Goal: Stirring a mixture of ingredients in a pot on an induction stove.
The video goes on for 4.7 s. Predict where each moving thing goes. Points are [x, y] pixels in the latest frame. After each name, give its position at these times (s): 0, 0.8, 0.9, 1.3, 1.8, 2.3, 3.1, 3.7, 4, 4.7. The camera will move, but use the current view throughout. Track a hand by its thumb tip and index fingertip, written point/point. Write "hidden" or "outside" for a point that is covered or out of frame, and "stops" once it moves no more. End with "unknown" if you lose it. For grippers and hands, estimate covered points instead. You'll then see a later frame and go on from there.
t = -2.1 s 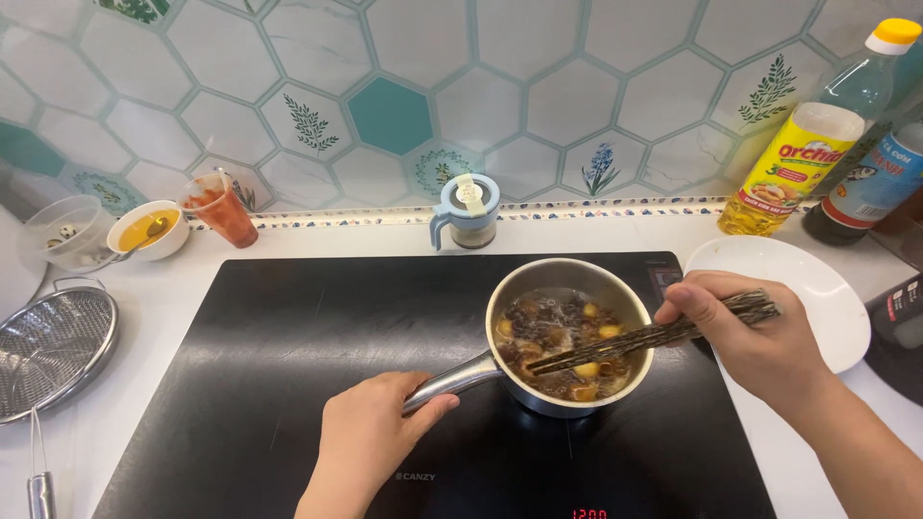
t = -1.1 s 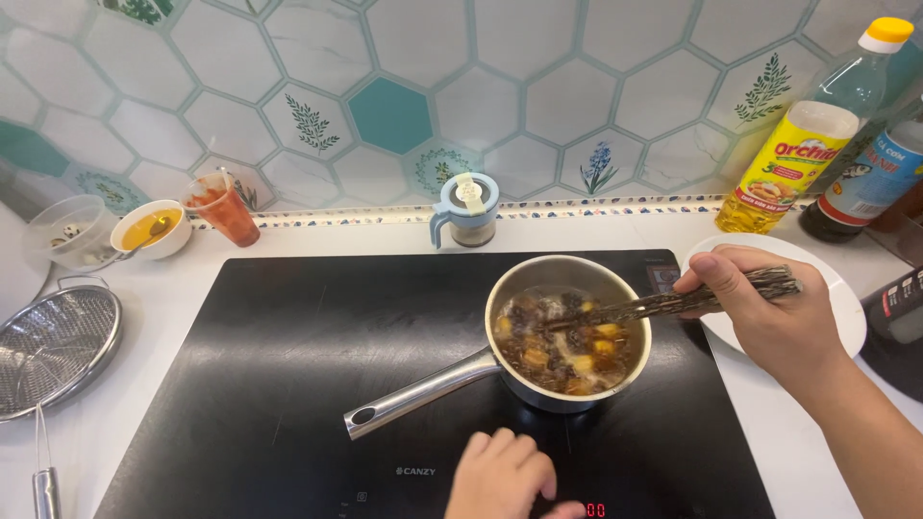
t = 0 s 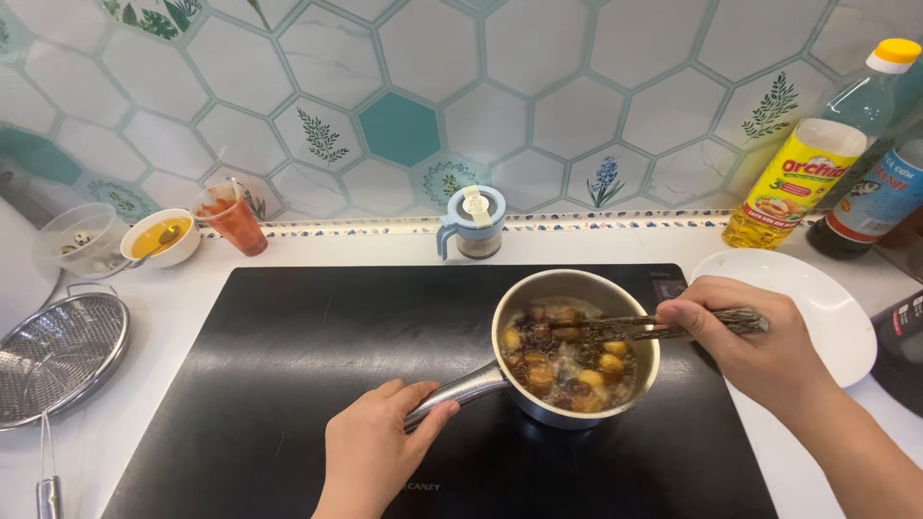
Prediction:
dark patterned chopsticks: [649, 327] [649, 350] [654, 343] [658, 344] [701, 322] [636, 343] [655, 343] [626, 343] [663, 326] [613, 311]
right hand: [672, 311]/[671, 317] [682, 321]/[672, 339] [685, 310]/[672, 332] [663, 322]/[665, 329] [687, 244]/[705, 303] [647, 287]/[632, 335] [656, 278]/[655, 333] [640, 307]/[630, 339] [689, 269]/[680, 307] [641, 288]/[619, 306]

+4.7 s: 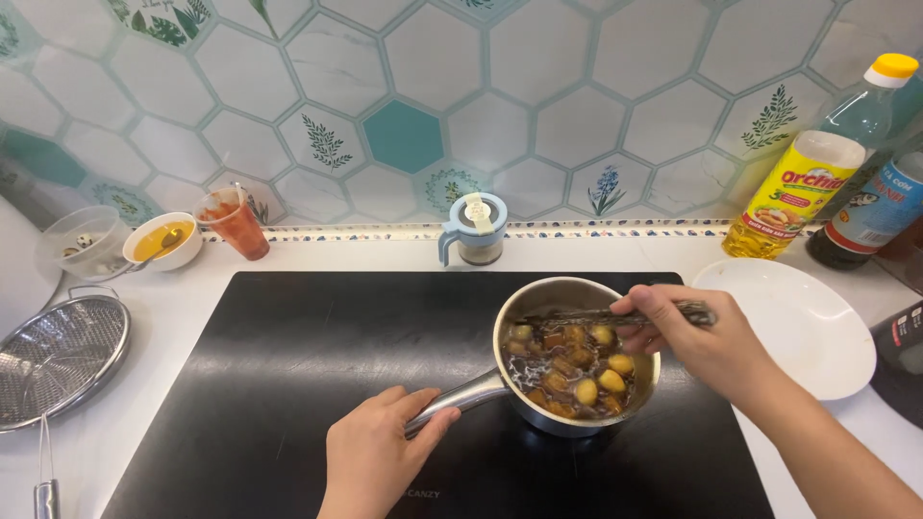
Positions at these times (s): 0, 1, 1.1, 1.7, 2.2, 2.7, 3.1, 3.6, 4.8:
dark patterned chopsticks: [613, 317] [666, 329] [659, 329] [679, 336] [651, 346] [674, 339] [639, 353] [632, 348] [630, 342]
right hand: [642, 295]/[619, 312] [687, 294]/[670, 322] [681, 294]/[665, 317] [709, 283]/[694, 320] [670, 301]/[661, 337] [687, 291]/[676, 331] [649, 317]/[640, 346] [649, 318]/[630, 338] [633, 293]/[626, 328]

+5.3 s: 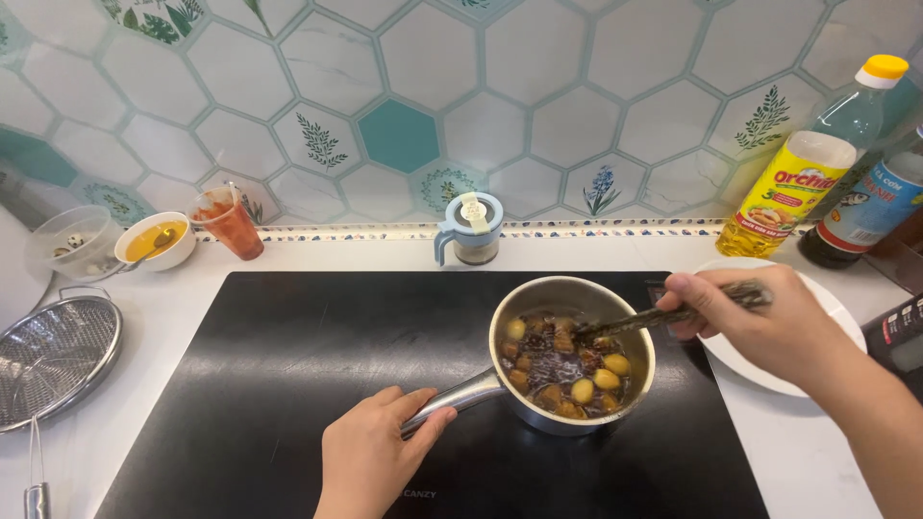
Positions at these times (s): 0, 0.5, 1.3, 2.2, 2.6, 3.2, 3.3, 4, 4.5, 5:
dark patterned chopsticks: [666, 314] [684, 349] [656, 340] [638, 349] [715, 340] [636, 373] [645, 374] [659, 369] [675, 363] [638, 309]
right hand: [676, 278]/[669, 309] [711, 296]/[699, 327] [669, 318]/[657, 332] [659, 351]/[645, 345] [746, 296]/[728, 323] [645, 327]/[628, 364] [643, 326]/[640, 367] [648, 336]/[633, 350] [661, 342]/[666, 355] [653, 307]/[638, 301]

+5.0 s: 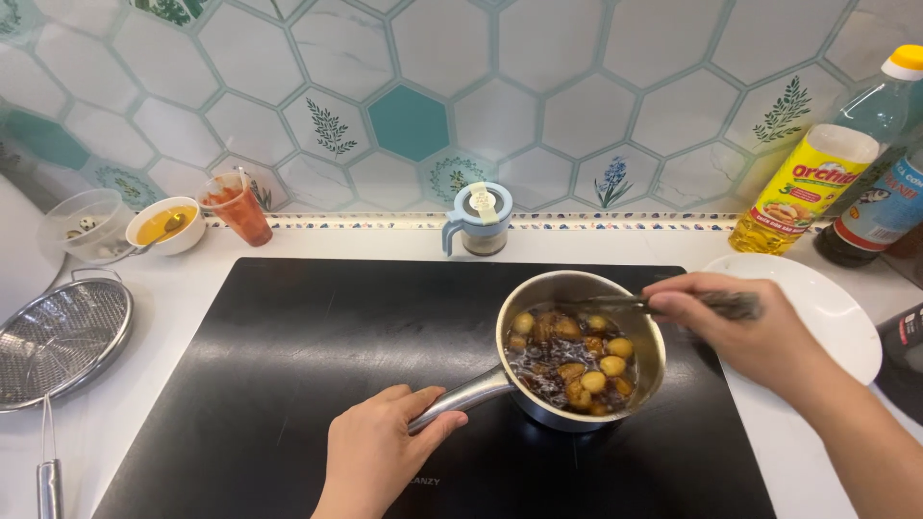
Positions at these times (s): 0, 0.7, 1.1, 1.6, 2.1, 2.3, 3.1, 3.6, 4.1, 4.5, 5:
dark patterned chopsticks: [649, 304] [653, 323] [655, 338] [684, 327] [646, 311] [646, 325] [657, 340] [680, 338] [686, 316] [662, 310] [656, 316]
right hand: [665, 302]/[650, 296] [657, 317]/[647, 317] [663, 333]/[652, 326] [685, 307]/[666, 320] [667, 298]/[647, 301] [658, 306]/[648, 312] [662, 323]/[650, 329] [698, 303]/[675, 326] [717, 284]/[694, 296] [681, 299]/[663, 304] [668, 306]/[654, 309]

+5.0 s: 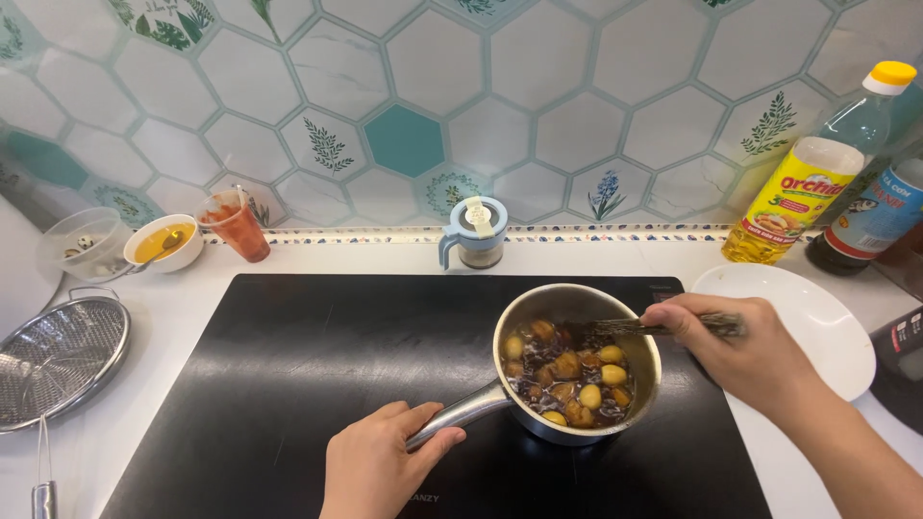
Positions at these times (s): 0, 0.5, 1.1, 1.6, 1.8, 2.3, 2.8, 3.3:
dark patterned chopsticks: [652, 326] [670, 340] [704, 333] [699, 326] [712, 327] [702, 293] [645, 305] [630, 324]
right hand: [663, 315]/[650, 319] [648, 311]/[655, 319] [707, 269]/[699, 302] [683, 290]/[693, 310] [713, 273]/[710, 297] [710, 245]/[698, 269] [642, 302]/[637, 304] [630, 321]/[619, 320]

